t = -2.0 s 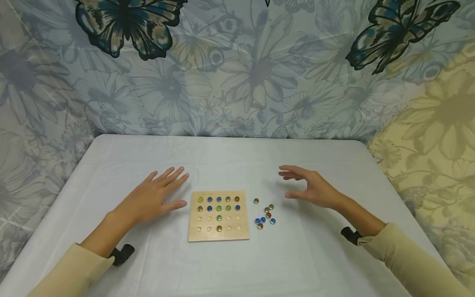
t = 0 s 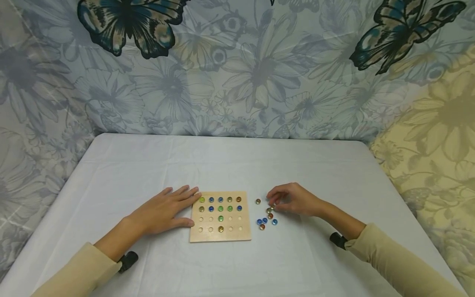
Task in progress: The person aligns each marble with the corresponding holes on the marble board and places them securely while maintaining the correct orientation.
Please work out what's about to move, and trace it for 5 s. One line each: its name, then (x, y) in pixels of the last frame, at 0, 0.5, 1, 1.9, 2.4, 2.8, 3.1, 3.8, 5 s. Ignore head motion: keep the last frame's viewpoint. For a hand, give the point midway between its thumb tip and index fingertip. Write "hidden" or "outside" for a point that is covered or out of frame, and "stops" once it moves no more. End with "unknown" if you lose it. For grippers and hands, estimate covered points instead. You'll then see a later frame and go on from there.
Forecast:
amber glass marble: (273, 206) (269, 205) (254, 207) (241, 217) stops
amber glass marble: (258, 201) (258, 201) (258, 201) (258, 201) (258, 201) (258, 201) (258, 202) (256, 204) (242, 228)
right hand: (277, 206) (273, 203) (258, 204) (245, 217) (255, 202) (264, 200) (263, 202) (261, 202) (246, 229)

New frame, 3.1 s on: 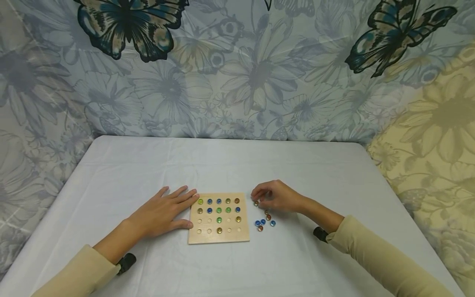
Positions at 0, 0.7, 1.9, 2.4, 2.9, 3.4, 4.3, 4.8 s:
amber glass marble: (256, 203) (254, 205) (240, 230) stops
amber glass marble: (266, 212) hidden hidden hidden hidden (267, 212) (263, 209) (254, 206)
right hand: (261, 203) (259, 204) (244, 230) (245, 227) (260, 211) (271, 210) (267, 207) (257, 203)

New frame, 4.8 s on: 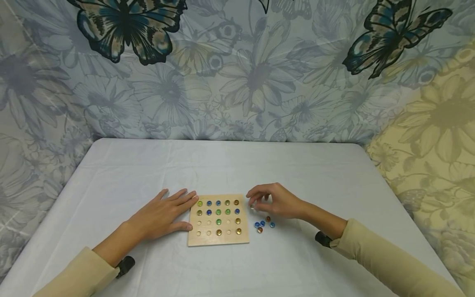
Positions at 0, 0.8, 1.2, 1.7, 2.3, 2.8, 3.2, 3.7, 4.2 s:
amber glass marble: (253, 207) (234, 216) (229, 219) stops
right hand: (256, 204) (237, 215) (233, 219) (231, 221) (241, 210) (258, 209) (270, 215) stops

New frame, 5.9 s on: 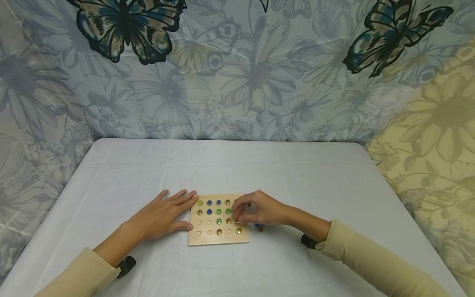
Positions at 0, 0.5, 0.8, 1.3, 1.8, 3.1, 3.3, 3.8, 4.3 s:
reddish-brown glass marble: (237, 218) (230, 227) (229, 230) stops
light blue glass marble: (273, 224) (273, 224) (273, 224) (273, 224) (273, 224) (272, 223) (271, 223) (264, 217) (248, 218)
right hand: (240, 220) (233, 227) (231, 229) (238, 220) (258, 212) (275, 225) (274, 224) (266, 218) (250, 218)

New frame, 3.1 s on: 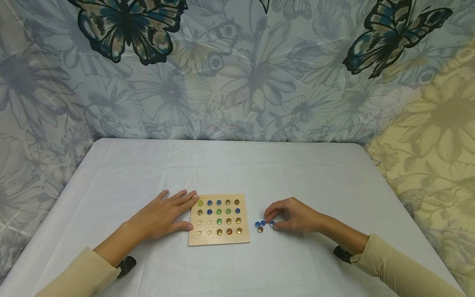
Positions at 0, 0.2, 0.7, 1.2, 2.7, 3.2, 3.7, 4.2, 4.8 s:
light blue glass marble: (272, 224) (272, 223) (264, 217) (248, 218) (215, 227) (210, 230) stops
right hand: (275, 225) (274, 224) (266, 218) (251, 218) (216, 229) (211, 232) (210, 232) (230, 215) (257, 214)

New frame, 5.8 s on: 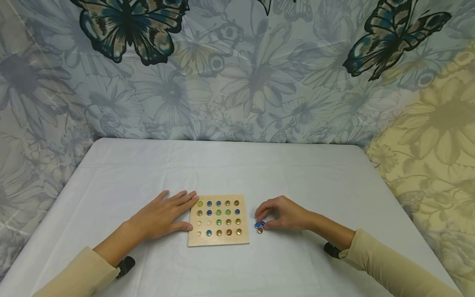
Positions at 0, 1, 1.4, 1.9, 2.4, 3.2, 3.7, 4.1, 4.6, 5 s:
blue glass marble: (262, 224) (248, 214) (232, 218) (222, 219) (215, 218) (209, 221) stops
right hand: (265, 224) (250, 215) (235, 219) (225, 220) (217, 220) (210, 223) (213, 219) (229, 211) (254, 212) (263, 220)

